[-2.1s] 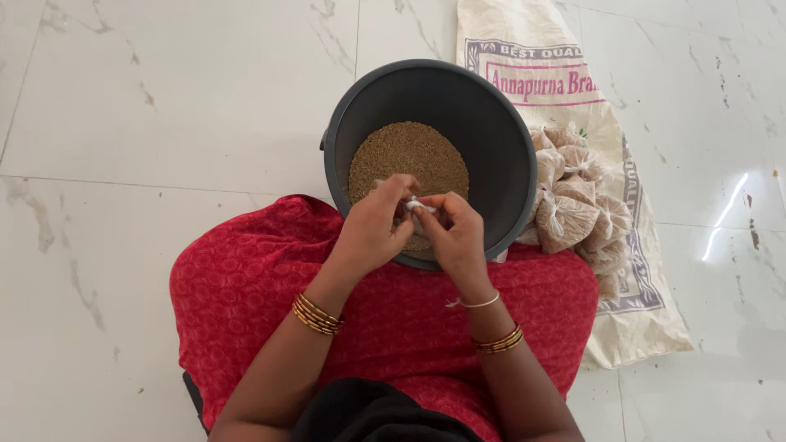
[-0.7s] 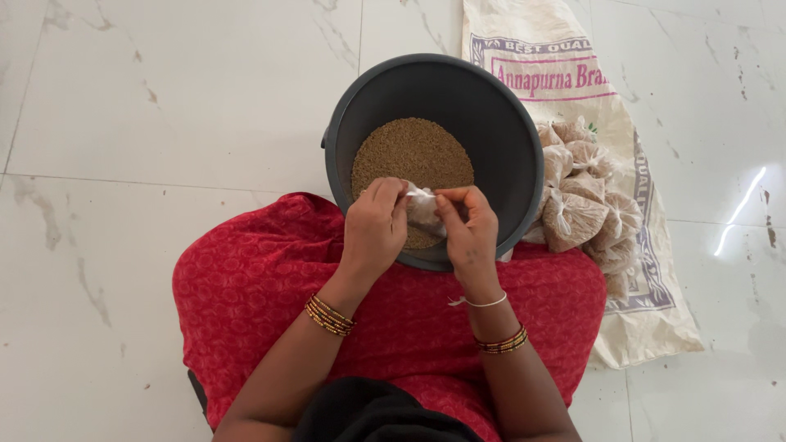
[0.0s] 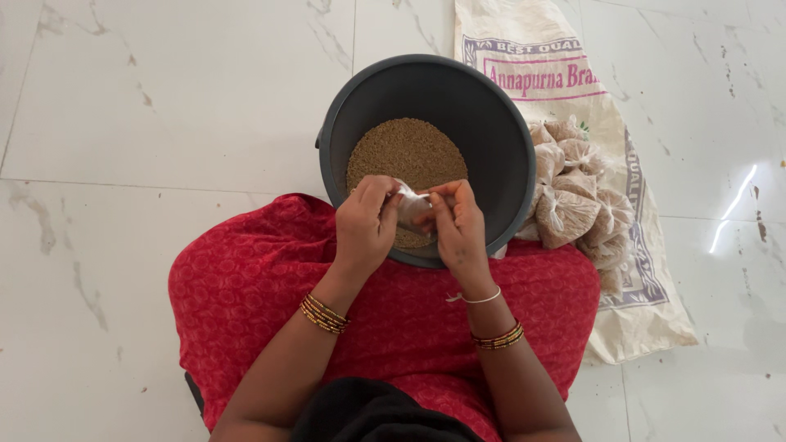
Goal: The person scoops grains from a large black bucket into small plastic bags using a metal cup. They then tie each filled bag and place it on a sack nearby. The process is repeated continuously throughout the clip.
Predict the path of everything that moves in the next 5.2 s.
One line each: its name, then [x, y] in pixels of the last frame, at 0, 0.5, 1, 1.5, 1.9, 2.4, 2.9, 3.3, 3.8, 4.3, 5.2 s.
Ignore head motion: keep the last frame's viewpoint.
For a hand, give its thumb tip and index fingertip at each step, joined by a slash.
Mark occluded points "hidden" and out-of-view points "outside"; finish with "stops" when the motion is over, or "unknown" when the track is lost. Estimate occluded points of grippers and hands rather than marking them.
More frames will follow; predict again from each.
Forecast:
small filled plastic bag of grain: [414, 210] [595, 129] [577, 161] [584, 159] stops
small clear plastic bag: hidden hidden hidden hidden hidden hidden hidden [347, 269] [413, 203] [427, 188] [413, 209]
left hand: [397, 194]/[394, 187] [404, 194]/[396, 191] [405, 197]/[397, 195] [358, 176]/[364, 169] [358, 173]/[368, 169] [354, 171]/[366, 168] [354, 172]/[366, 170] [365, 178]/[374, 177] [406, 207]/[401, 192] [390, 183]/[382, 187] [361, 172]/[352, 180]
right hand: [434, 193]/[430, 195] [615, 144]/[613, 146] [575, 156]/[577, 153] [348, 291]/[339, 278] [335, 249]/[332, 238] [335, 249]/[341, 240] [335, 250]/[344, 229] [362, 297]/[356, 282] [417, 216]/[424, 185] [477, 183]/[470, 176] [479, 197]/[463, 209]

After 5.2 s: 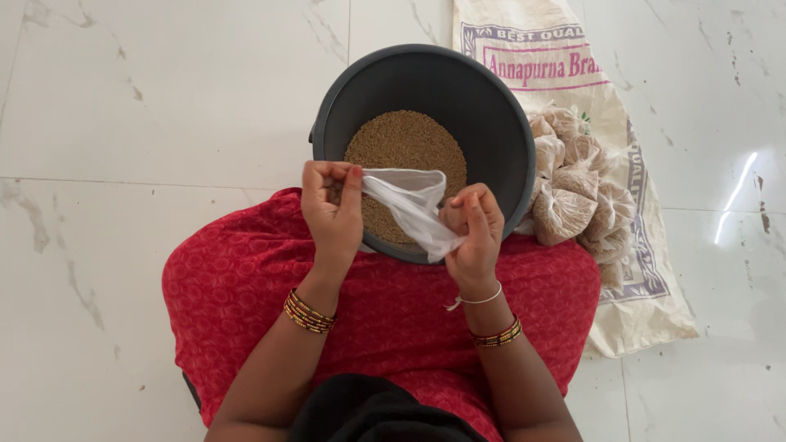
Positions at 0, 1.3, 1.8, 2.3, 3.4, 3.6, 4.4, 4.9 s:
small clear plastic bag: [409, 205] [455, 186] [460, 174] [426, 149] [415, 148] [426, 148] [399, 144] [387, 141]
left hand: [356, 168]/[347, 176] [444, 267]/[425, 167] [444, 239]/[417, 190] [394, 120]/[388, 120] [390, 150]/[376, 130] [377, 156]/[382, 113] [430, 207]/[415, 155] [408, 183]/[402, 173]
right hand: [477, 193]/[460, 205] [479, 177]/[471, 170] [482, 161]/[474, 174] [479, 151]/[471, 165] [440, 178]/[472, 118] [450, 177]/[511, 118] [443, 204]/[451, 124] [468, 183]/[442, 131]

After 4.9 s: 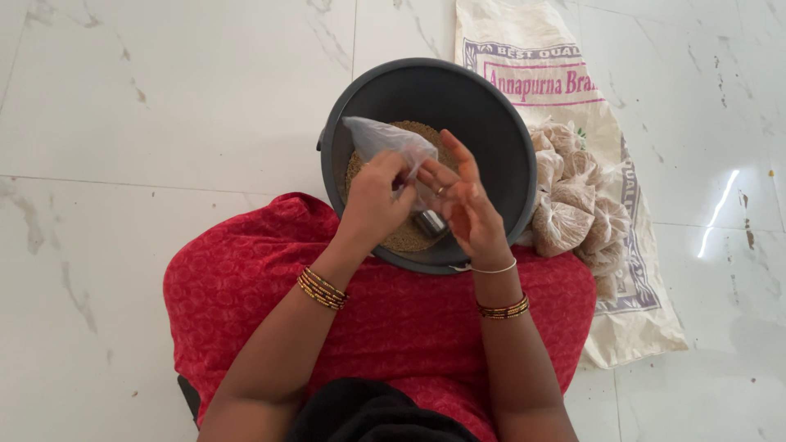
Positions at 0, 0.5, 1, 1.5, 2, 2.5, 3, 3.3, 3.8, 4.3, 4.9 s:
small clear plastic bag: [393, 145] [390, 153] [390, 155] [392, 155] [396, 156] [413, 156] [426, 163] [429, 157] [423, 167] [423, 193] [409, 223]
small metal cup: [430, 222] [426, 224] [430, 226] [429, 180] [429, 109] [434, 196] [435, 202] [439, 201] [434, 207] [443, 210] [461, 194]
left hand: [411, 185]/[405, 176] [380, 177]/[377, 163] [379, 170]/[374, 156] [378, 169]/[370, 156] [382, 174]/[379, 162] [407, 181]/[398, 176] [412, 192]/[406, 186] [415, 193]/[408, 191] [417, 200]/[424, 188] [416, 193]/[420, 183] [410, 180]/[407, 182]
right hand: [470, 184]/[445, 137] [430, 225]/[419, 197] [417, 219]/[417, 208] [402, 157]/[410, 149] [421, 131]/[437, 126] [432, 221]/[454, 213] [433, 223]/[454, 216] [437, 221]/[458, 205] [427, 227]/[449, 199] [427, 222]/[455, 183] [444, 204]/[470, 167]

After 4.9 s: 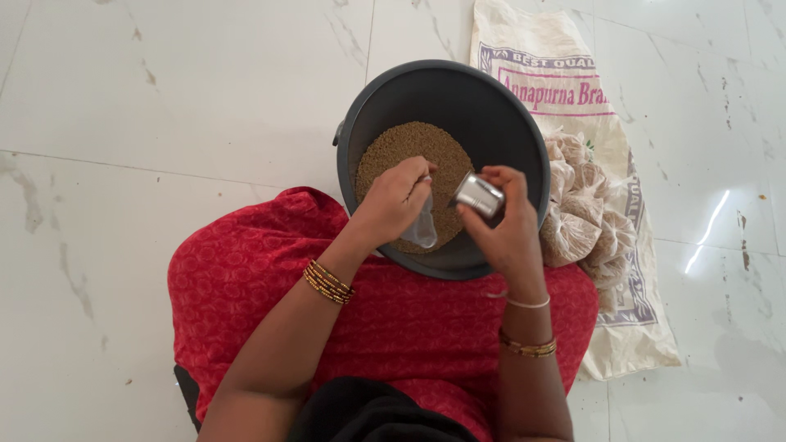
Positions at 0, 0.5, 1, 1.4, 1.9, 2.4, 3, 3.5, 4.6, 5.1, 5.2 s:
small clear plastic bag: [421, 221] [425, 185] [419, 192] [420, 190] [422, 197] stops
small metal cup: [478, 196] [449, 170] [427, 148] [412, 134] [459, 172] [437, 201] [433, 207] [430, 209] [436, 205] stops
left hand: [426, 178]/[422, 180] [411, 166]/[403, 168] [407, 162]/[398, 165] [404, 160]/[394, 167] [410, 184]/[410, 179] [423, 183]/[437, 165] [423, 186]/[435, 173] [411, 186]/[434, 172] stops
right hand: [459, 205]/[488, 170] [434, 168]/[430, 159] [405, 179]/[412, 183] [412, 157]/[424, 149] [443, 193]/[462, 192] [430, 223]/[448, 210] [423, 224]/[434, 184] [427, 230]/[426, 187] [426, 220]/[442, 182] [441, 222]/[441, 216] [440, 222]/[446, 221]

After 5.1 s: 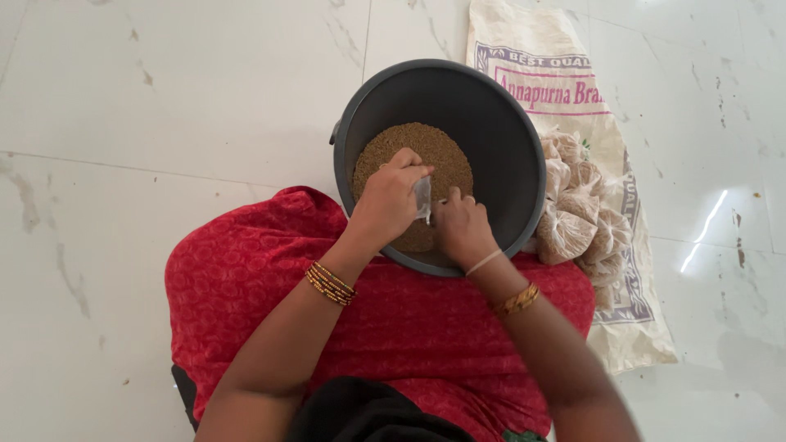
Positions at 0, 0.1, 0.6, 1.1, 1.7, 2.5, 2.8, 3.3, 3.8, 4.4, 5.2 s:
small clear plastic bag: [421, 196] [423, 197] [424, 197] [417, 209] [442, 181] [432, 206] [453, 211] [434, 199] [430, 205] [439, 197] [432, 223]
small metal cup: [438, 209] [440, 205] [429, 223] [429, 223] [429, 223] [429, 223] [429, 223] [429, 223] [429, 223] hidden hidden
left hand: [414, 183]/[432, 171] [413, 183]/[433, 172] [412, 182]/[429, 170] [411, 184]/[430, 172] [415, 192]/[411, 193] [421, 171]/[427, 169] [424, 194]/[459, 174] [414, 176]/[421, 170] [424, 196]/[412, 201] [436, 232]/[437, 230] [434, 186]/[431, 186]
right hand: [441, 221]/[441, 215] [440, 221]/[446, 220] [437, 168]/[437, 164] [428, 193]/[421, 179] [464, 187]/[468, 165] [459, 183]/[462, 192] [483, 184]/[489, 178] [462, 210]/[456, 176] [451, 193]/[447, 198] [447, 194]/[449, 197] [427, 204]/[445, 213]

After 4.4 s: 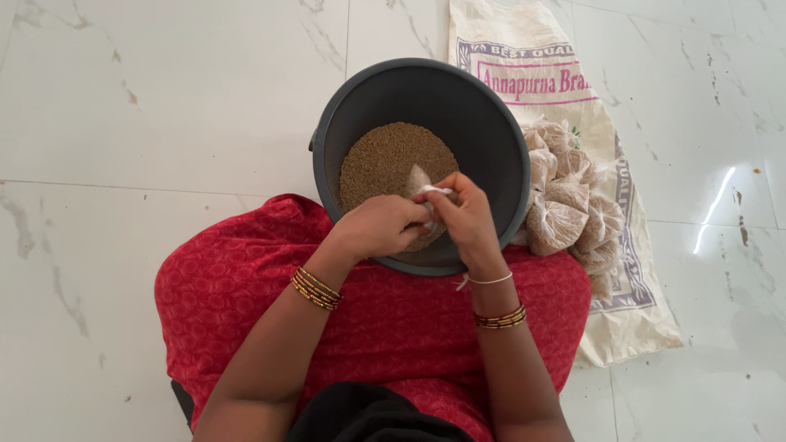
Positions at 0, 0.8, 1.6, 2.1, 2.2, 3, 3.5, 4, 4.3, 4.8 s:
small clear plastic bag: [422, 196] [416, 223] [402, 216] [415, 219] [416, 222] [419, 213] [417, 209] [412, 209] [401, 200] [409, 191]
left hand: [420, 231]/[423, 229] [414, 186]/[411, 186] [406, 168]/[406, 175] [417, 196]/[418, 181] [416, 201]/[419, 185] [418, 198]/[421, 189] [423, 201]/[425, 181] [409, 186]/[408, 183] [395, 175]/[393, 175] [403, 176]/[401, 174]
right hand: [430, 192]/[432, 195] [410, 204]/[429, 212] [409, 202]/[412, 189] [427, 198]/[417, 204] [433, 198]/[419, 201] [439, 192]/[430, 200] [437, 191]/[425, 190] [417, 197]/[425, 202] [406, 211]/[410, 213] [425, 202]/[419, 205]

